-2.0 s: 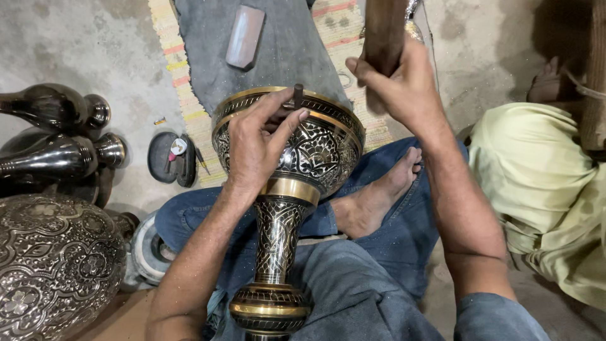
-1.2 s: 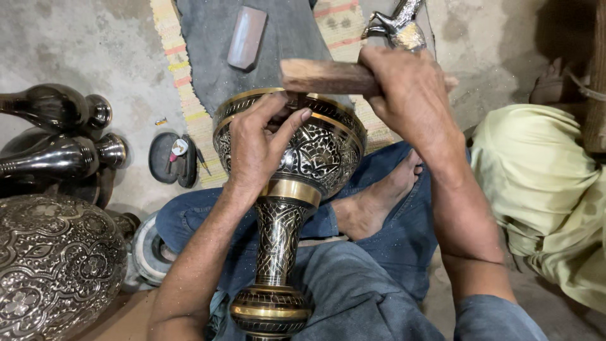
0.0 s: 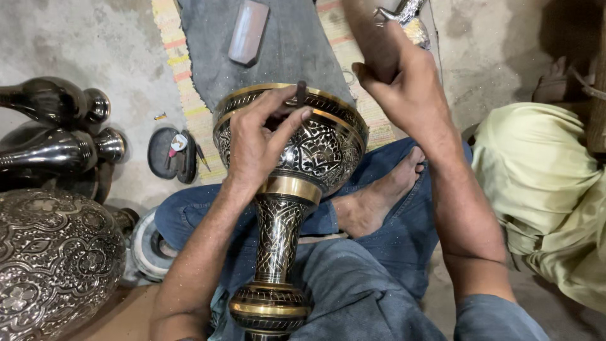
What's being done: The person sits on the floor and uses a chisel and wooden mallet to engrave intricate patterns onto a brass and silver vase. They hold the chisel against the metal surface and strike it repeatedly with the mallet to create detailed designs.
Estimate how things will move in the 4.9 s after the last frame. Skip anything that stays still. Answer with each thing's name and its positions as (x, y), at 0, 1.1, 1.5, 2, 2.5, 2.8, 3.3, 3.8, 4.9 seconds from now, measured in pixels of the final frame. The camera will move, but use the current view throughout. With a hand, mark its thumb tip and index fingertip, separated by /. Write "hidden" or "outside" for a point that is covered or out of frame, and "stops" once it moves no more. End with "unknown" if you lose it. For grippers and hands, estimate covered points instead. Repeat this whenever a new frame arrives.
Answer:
wooden mallet stick: (374, 40) (370, 54) (370, 86) (403, 187) (399, 208) stops
small steel chisel: (300, 96) (310, 101) (315, 107) (172, 211) (222, 275) (206, 262) (208, 259) (205, 265) (192, 188)
left hand: (307, 116)/(298, 95) (312, 116)/(306, 93) (313, 114)/(306, 92) (221, 178)/(215, 174) (288, 215)/(287, 195) (285, 207)/(284, 186) (285, 201)/(286, 186) (283, 201)/(284, 184) (221, 161)/(222, 162)
right hand: (366, 80)/(378, 57) (368, 85)/(381, 61) (377, 98)/(382, 67) (391, 200)/(411, 174) (304, 197)/(301, 184) (300, 188)/(297, 176) (299, 188)/(296, 177) (301, 188)/(298, 177) (351, 174)/(357, 160)

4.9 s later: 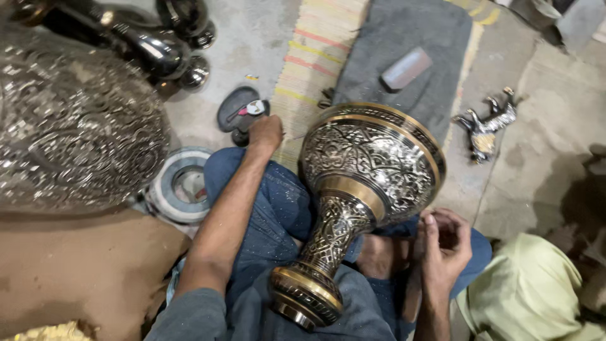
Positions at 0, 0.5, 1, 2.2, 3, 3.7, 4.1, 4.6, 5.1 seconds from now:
wooden mallet stick: (413, 284) (413, 284) (413, 284) hidden (440, 293) (444, 204) (460, 170) (513, 151) (496, 151)
small steel chisel: hidden hidden hidden (359, 125) (427, 154) (470, 163) (481, 159) stops
left hand: (277, 128)/(276, 128) (269, 112)/(270, 115) (280, 115)/(281, 117) (355, 127)/(356, 115) (409, 163)/(416, 141) (432, 170)/(440, 149) (432, 168)/(440, 147) (432, 168)/(440, 148) (432, 168)/(434, 149)
right hand: (430, 217)/(440, 210) (462, 181)/(445, 184) (464, 168)/(449, 176) (351, 248)/(357, 233) (437, 297)/(463, 291) (441, 224)/(472, 208) (468, 197)/(498, 170) (488, 168)/(508, 162) (487, 184)/(506, 170)

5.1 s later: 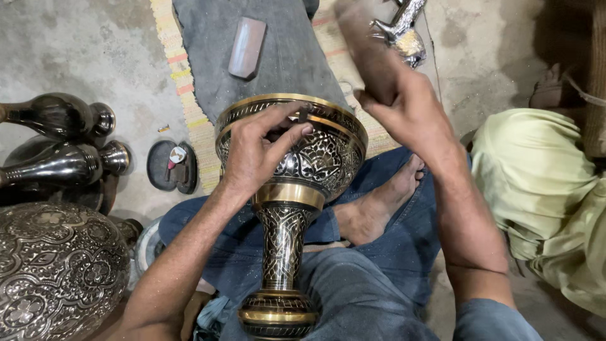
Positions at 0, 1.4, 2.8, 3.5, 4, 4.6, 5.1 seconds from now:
wooden mallet stick: (371, 57) (350, 100) (391, 96) (371, 99) (365, 116) (383, 110) (372, 113)
small steel chisel: (301, 115) (299, 120) (311, 122) (318, 118) stops
left hand: (306, 133)/(299, 112) (309, 133)/(302, 112) (314, 141)/(317, 113) (321, 134)/(323, 107) stops
right hand: (374, 102)/(374, 79) (369, 112)/(372, 88) (375, 133)/(387, 119) (382, 124)/(393, 101) (374, 126)/(388, 106) (375, 126)/(390, 113) (374, 131)/(391, 121)

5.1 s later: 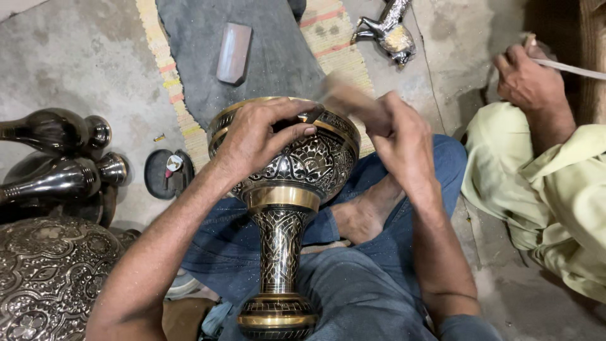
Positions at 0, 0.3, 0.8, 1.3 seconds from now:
wooden mallet stick: (364, 108) (380, 90) (357, 113) (360, 120)

